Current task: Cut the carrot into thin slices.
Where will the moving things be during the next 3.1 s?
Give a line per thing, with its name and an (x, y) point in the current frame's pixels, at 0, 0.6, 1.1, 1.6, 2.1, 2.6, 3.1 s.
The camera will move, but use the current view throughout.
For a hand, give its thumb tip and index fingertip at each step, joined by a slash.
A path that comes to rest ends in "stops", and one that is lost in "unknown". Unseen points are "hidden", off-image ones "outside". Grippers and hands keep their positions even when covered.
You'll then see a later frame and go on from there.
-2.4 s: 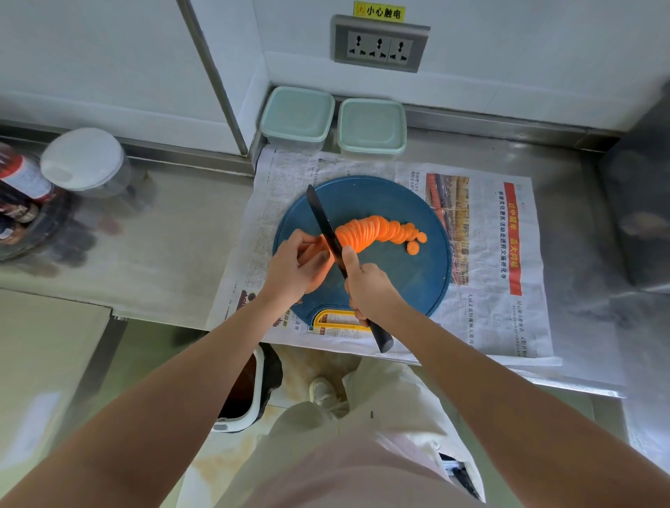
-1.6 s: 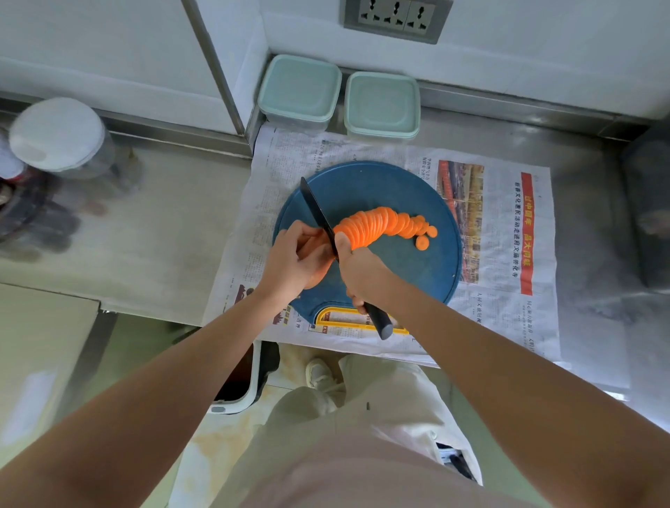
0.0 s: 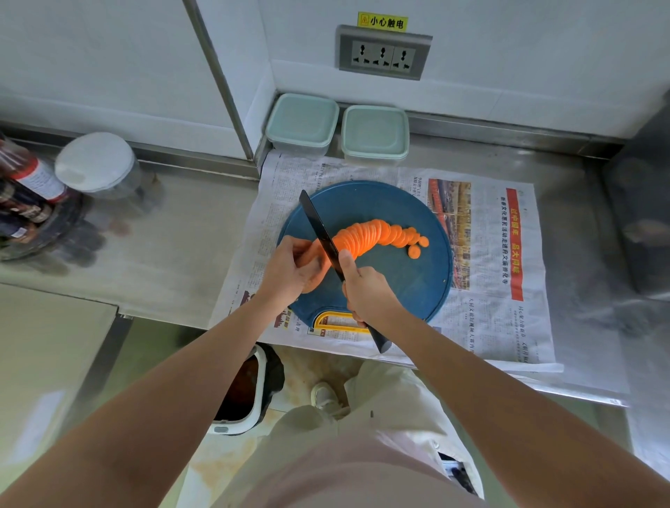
black kitchen knife: (338, 267) (339, 266) (332, 260) (326, 255) (322, 251) (327, 256) (335, 263)

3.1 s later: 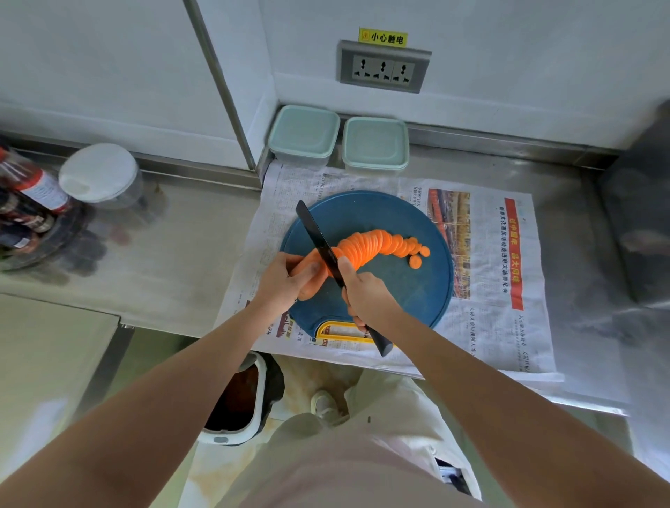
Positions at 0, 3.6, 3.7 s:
black kitchen knife: (337, 273) hidden (323, 270)

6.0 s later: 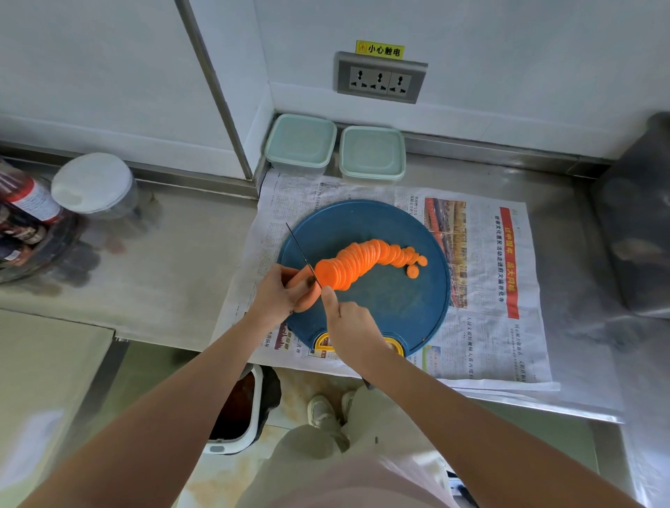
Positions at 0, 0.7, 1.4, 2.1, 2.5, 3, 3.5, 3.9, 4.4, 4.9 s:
right hand: (338, 310)/(347, 289) (338, 296)/(341, 312) (336, 312)/(345, 275) (323, 282)/(326, 311) (320, 277)/(319, 311) (324, 280)/(322, 314) (335, 307)/(341, 304) (337, 304)/(338, 301) (340, 310)/(345, 288) (322, 276)/(327, 309)

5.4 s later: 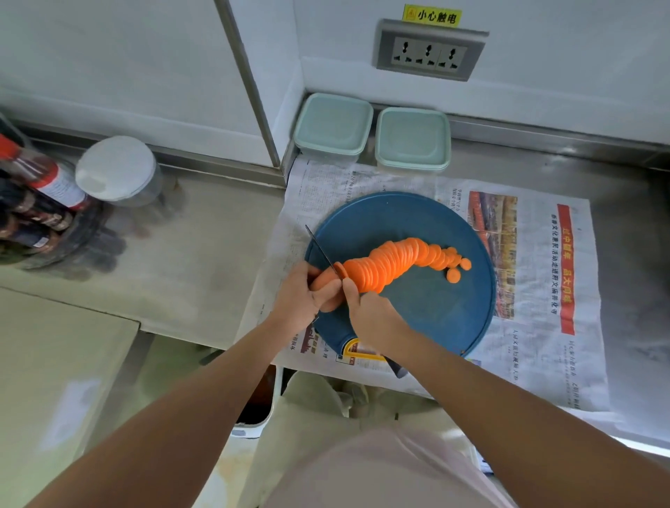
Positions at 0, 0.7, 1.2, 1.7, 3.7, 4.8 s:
black kitchen knife: (347, 287) (355, 297) (353, 302) (351, 294) (350, 298) (353, 300)
right hand: (347, 280)/(350, 317) (356, 290)/(369, 332) (351, 295)/(361, 333) (358, 293)/(357, 300) (351, 302)/(351, 316) (368, 315)/(368, 299)

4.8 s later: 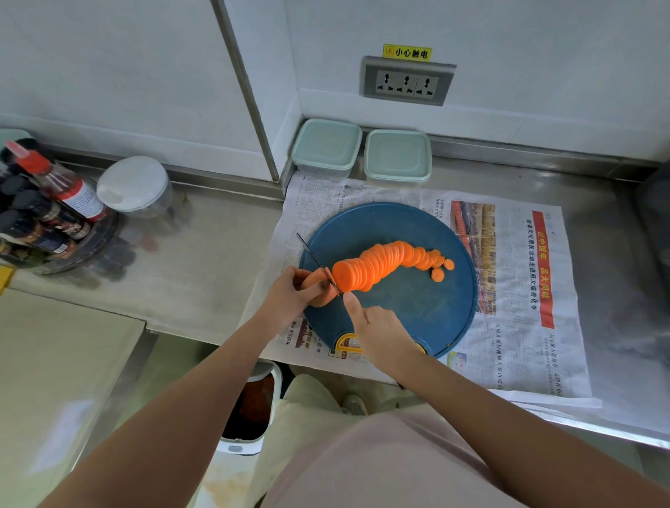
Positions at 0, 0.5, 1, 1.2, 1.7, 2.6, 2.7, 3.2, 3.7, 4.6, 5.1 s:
right hand: (357, 307)/(358, 295) (361, 307)/(365, 283) (339, 282)/(345, 319) (337, 286)/(340, 312) (341, 282)/(341, 316) (341, 294)/(347, 295) (348, 305)/(356, 280) (337, 282)/(325, 324) (344, 290)/(352, 329) (337, 296)/(342, 322) (328, 294)/(331, 328)

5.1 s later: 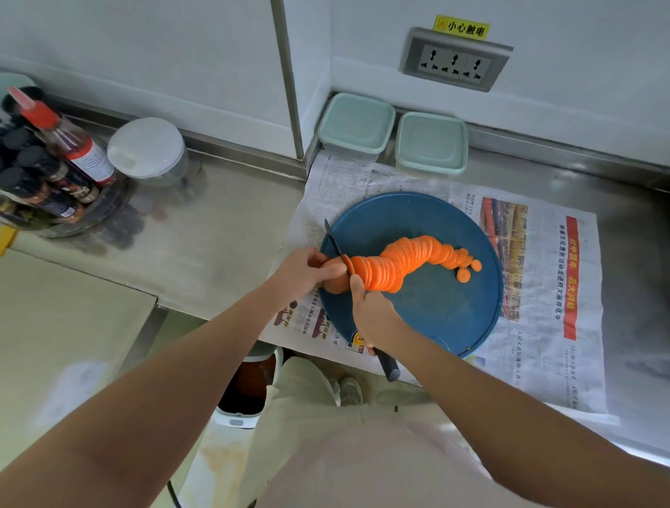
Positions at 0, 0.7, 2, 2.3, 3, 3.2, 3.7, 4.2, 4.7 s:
left hand: (346, 266)/(330, 262) (344, 273)/(328, 261) (354, 283)/(325, 272) (345, 277)/(325, 269) (340, 274)/(327, 265) (342, 274)/(328, 268) (347, 271)/(325, 267) (344, 276)/(322, 270) (339, 275)/(322, 269)
right hand: (350, 286)/(351, 322) (364, 280)/(368, 323) (355, 286)/(355, 316) (355, 279)/(355, 320) (362, 273)/(363, 310) (361, 272)/(364, 316) (359, 285)/(356, 321) (366, 307)/(370, 284) (349, 289)/(354, 320)

